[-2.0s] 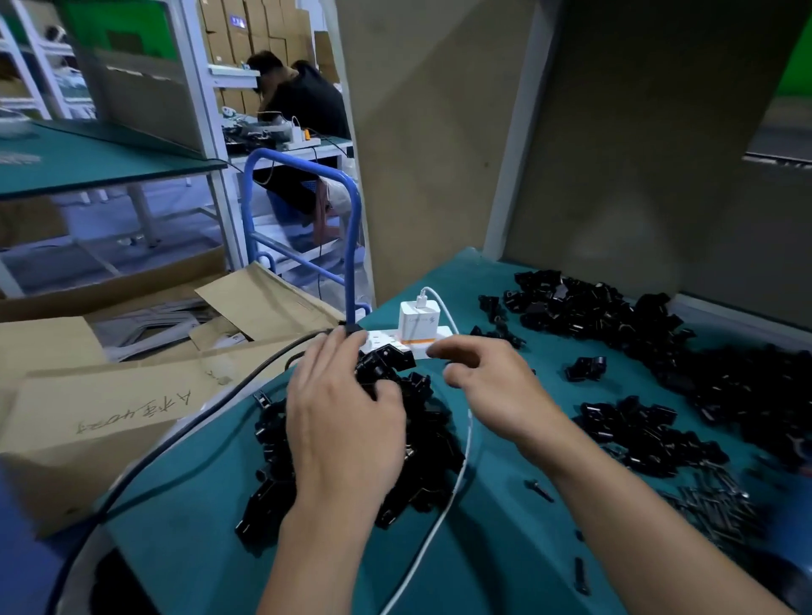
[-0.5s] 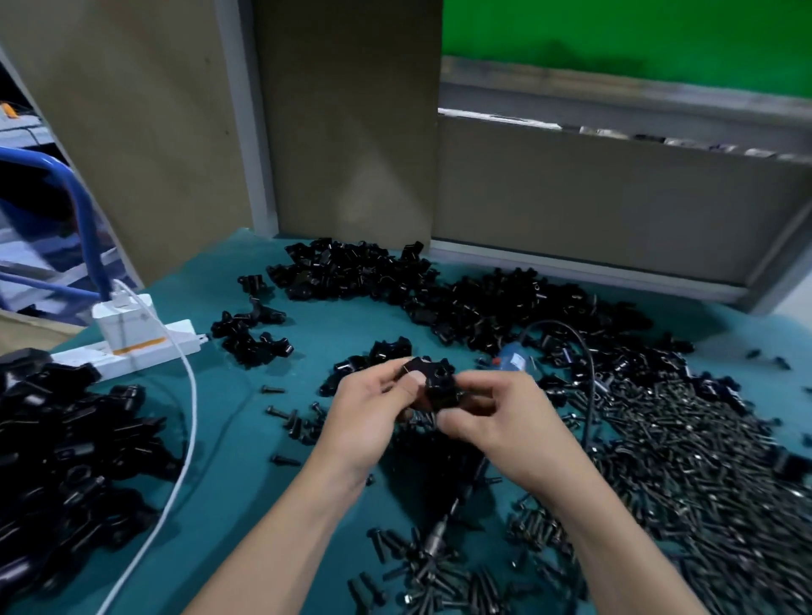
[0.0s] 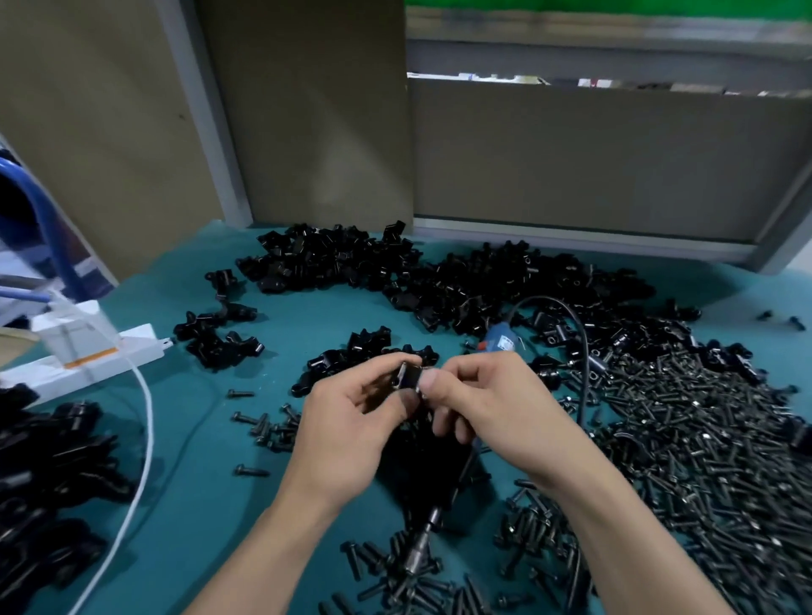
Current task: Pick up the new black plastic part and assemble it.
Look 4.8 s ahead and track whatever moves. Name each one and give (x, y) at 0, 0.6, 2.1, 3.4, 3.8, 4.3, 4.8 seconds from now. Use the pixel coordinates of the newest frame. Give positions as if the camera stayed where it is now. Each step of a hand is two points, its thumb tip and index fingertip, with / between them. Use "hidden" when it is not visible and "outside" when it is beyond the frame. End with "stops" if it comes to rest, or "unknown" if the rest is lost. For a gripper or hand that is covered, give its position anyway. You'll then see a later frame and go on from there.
black plastic clamp body: (407, 378) (394, 391) (353, 377) (328, 367) (324, 365) (349, 379) (367, 387)
small black plastic clamp cap: hidden hidden hidden hidden hidden (416, 356) (391, 376)
left hand: (416, 388)/(426, 354) (387, 368)/(407, 354) (364, 371)/(373, 370) (350, 364)/(356, 365) (348, 363)/(354, 361) (377, 392)/(384, 381) (389, 420)/(385, 415)
right hand: (415, 376)/(427, 410) (409, 411)/(393, 417) (489, 335)/(476, 333) (439, 308)/(405, 281) (434, 350)/(417, 354) (429, 357)/(415, 344) (401, 401)/(397, 376)

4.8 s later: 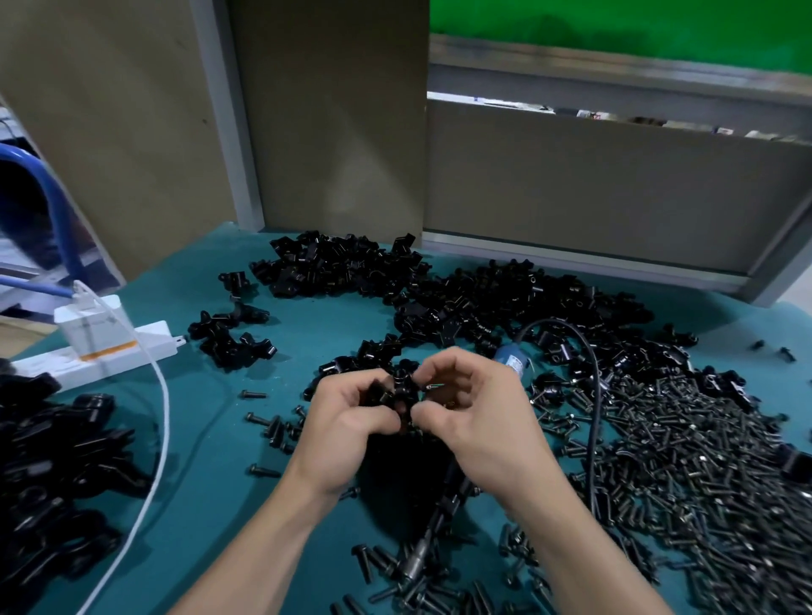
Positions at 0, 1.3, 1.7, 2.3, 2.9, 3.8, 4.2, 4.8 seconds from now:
black plastic clamp body: (383, 394) (407, 389) (398, 379) (382, 386) (386, 390) (397, 394) (399, 391) (397, 398)
small black plastic clamp cap: (407, 384) (423, 394) (416, 386) (399, 384) (398, 393) hidden hidden hidden
left hand: (403, 427)/(400, 422) (405, 421)/(439, 370) (408, 378)/(417, 361) (368, 357)/(382, 363) (387, 365)/(400, 372) (426, 407)/(427, 375) (427, 403)/(424, 372) (429, 415)/(426, 373)
right hand: (415, 409)/(414, 385) (410, 420)/(414, 373) (403, 410)/(433, 396) (449, 435)/(437, 426) (432, 387)/(425, 394) (426, 386)/(420, 394) (425, 388)/(422, 396) (425, 379)/(435, 411)

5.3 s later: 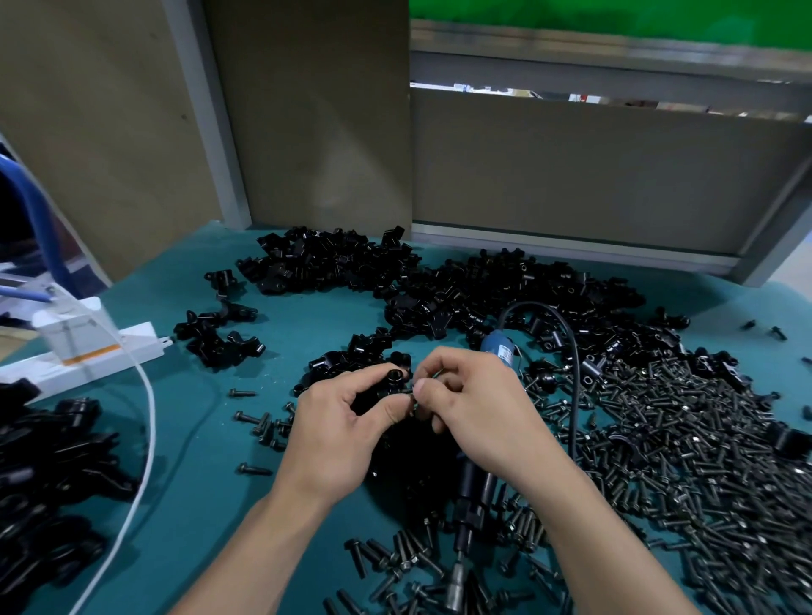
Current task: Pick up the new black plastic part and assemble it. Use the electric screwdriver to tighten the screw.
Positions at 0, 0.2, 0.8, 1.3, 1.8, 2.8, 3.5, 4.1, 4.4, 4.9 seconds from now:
black plastic clamp body: (383, 389) (386, 391) (386, 395) (386, 393) (386, 396) (385, 396) (382, 392) (377, 389) (378, 390) (400, 401)
blue electric screwdriver: (478, 444) (478, 444) (478, 444) (478, 444) (478, 444) (478, 444) (478, 444) (493, 401) (525, 367) (576, 348)
left hand: (406, 398)/(405, 368) (407, 403)/(406, 366) (410, 408)/(414, 369) (407, 407)/(404, 368) (403, 413)/(398, 371) (412, 407)/(405, 366) (403, 400)/(395, 366) (403, 393)/(381, 358) (403, 394)/(385, 361) (429, 414)/(412, 366)
right hand: (417, 381)/(416, 395) (414, 375)/(415, 404) (411, 370)/(427, 425) (412, 377)/(417, 404) (417, 382)/(413, 400) (414, 378)/(417, 405) (440, 356)/(452, 378) (487, 361)/(495, 390) (514, 333)/(504, 340) (545, 311)/(562, 321)

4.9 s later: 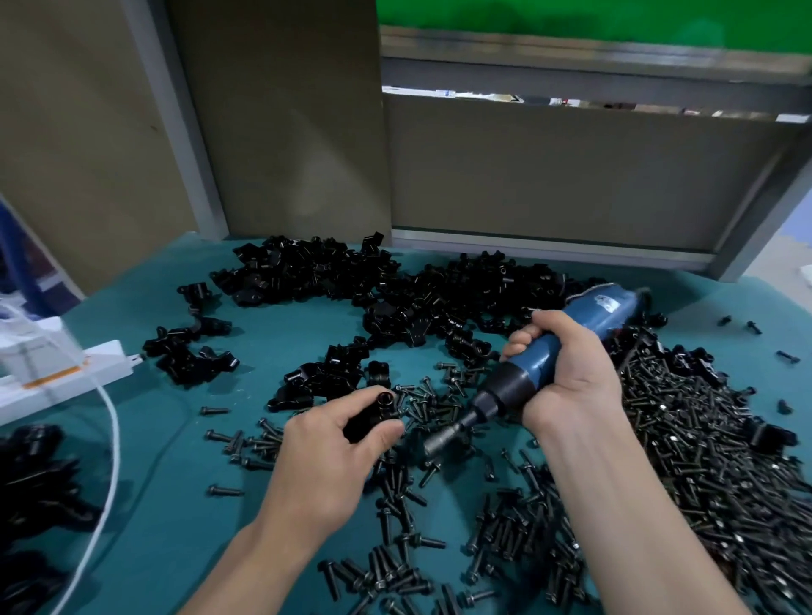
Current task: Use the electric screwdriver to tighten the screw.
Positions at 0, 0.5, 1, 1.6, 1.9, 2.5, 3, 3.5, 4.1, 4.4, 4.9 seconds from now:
black plastic clamp body: (373, 413) (371, 411) (364, 410) (357, 418) (355, 419) (363, 422) (342, 401) (335, 400) (346, 399) (365, 406) (366, 403)
blue electric screwdriver: (548, 353) (541, 343) (543, 337) (525, 340) (518, 340) (542, 319) (523, 346) (483, 373) stops
left hand: (402, 427)/(386, 376) (394, 422)/(382, 378) (387, 417)/(381, 382) (386, 438)/(391, 404) (387, 438)/(384, 410) (394, 442)/(390, 428) (360, 416)/(360, 379) (366, 403)/(355, 382) (375, 408)/(363, 374) (403, 425)/(391, 389) (403, 428)/(394, 393)
right hand: (518, 316)/(535, 325) (512, 309)/(528, 318) (508, 308)/(531, 313) (492, 312)/(515, 317) (489, 312)/(511, 314) (508, 293)/(528, 281) (505, 351)/(525, 335) (510, 376)/(510, 373) (488, 415)/(467, 417) (423, 378)/(408, 377) (416, 386)/(399, 385)

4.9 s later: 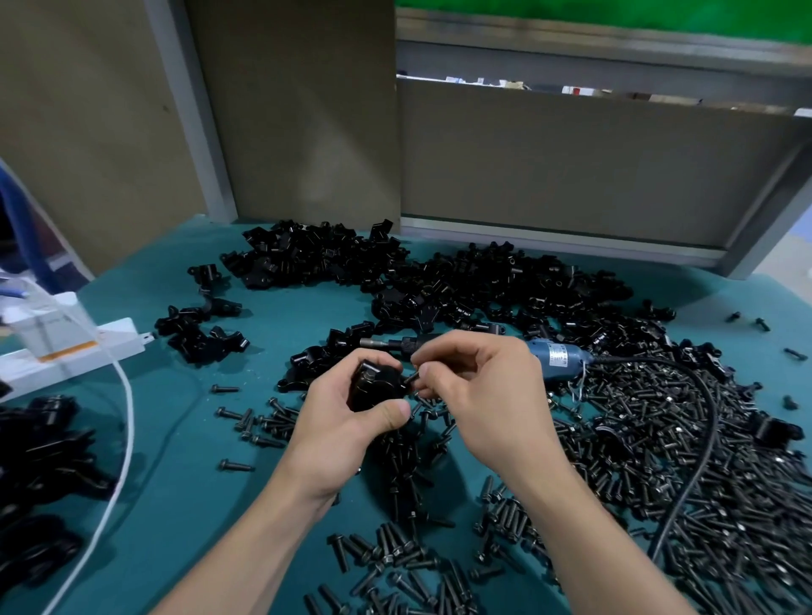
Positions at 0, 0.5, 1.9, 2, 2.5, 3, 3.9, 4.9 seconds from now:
black plastic clamp body: (377, 384) (377, 395) (388, 400) (385, 399) (387, 405) (396, 405) (392, 393) (347, 375)
dark metal screw: (412, 378) hidden (414, 392) (414, 393) (416, 395) (423, 395) hidden hidden
left hand: (413, 410)/(405, 375) (407, 416)/(399, 373) (404, 419)/(406, 376) (400, 419)/(404, 374) (404, 426)/(407, 382) (412, 428)/(414, 384) (410, 413)/(422, 381) (379, 387)/(372, 365)
right hand: (427, 368)/(411, 367) (405, 376)/(408, 394) (411, 387)/(423, 415) (408, 387)/(421, 419) (413, 403)/(427, 431) (425, 414)/(438, 418) (418, 371)/(422, 411) (473, 402)/(445, 397)

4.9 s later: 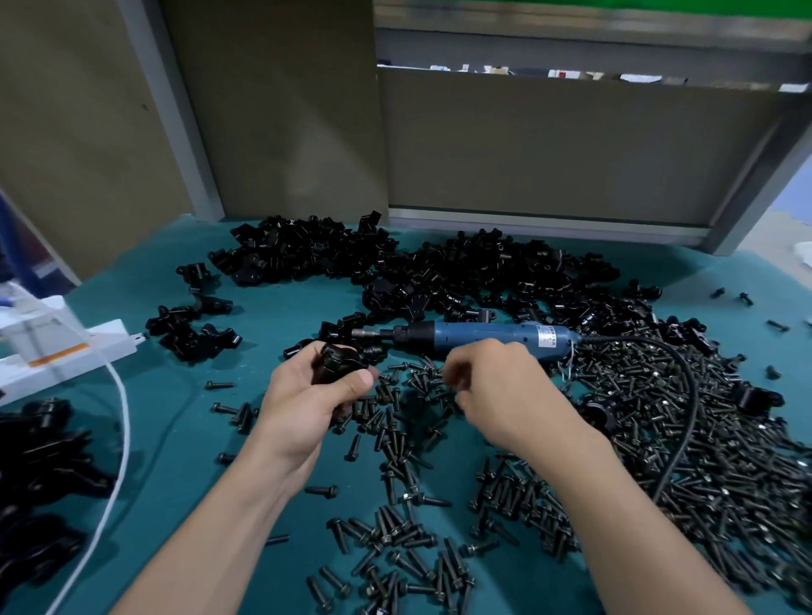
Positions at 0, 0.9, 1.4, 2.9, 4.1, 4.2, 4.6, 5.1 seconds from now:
black plastic clamp body: (340, 365) (368, 365) (373, 376) (380, 380) (351, 364) (348, 365) (347, 357) (336, 356)
blue electric screwdriver: (478, 339) (478, 339) (478, 339) (478, 339) (464, 330) (461, 328) (466, 323) (540, 317)
left hand: (372, 375)/(364, 354) (395, 382)/(389, 353) (407, 401)/(398, 365) (406, 399)/(401, 357) (374, 369)/(367, 355) (370, 371)/(361, 356) (365, 364)/(356, 351) (361, 356)/(354, 342)
right hand: (465, 386)/(438, 382) (412, 367)/(421, 361) (399, 367)/(418, 392) (416, 358)/(440, 402) (469, 303)/(458, 339) (467, 315)/(458, 342) (470, 307)/(481, 322) (523, 275)/(523, 256)

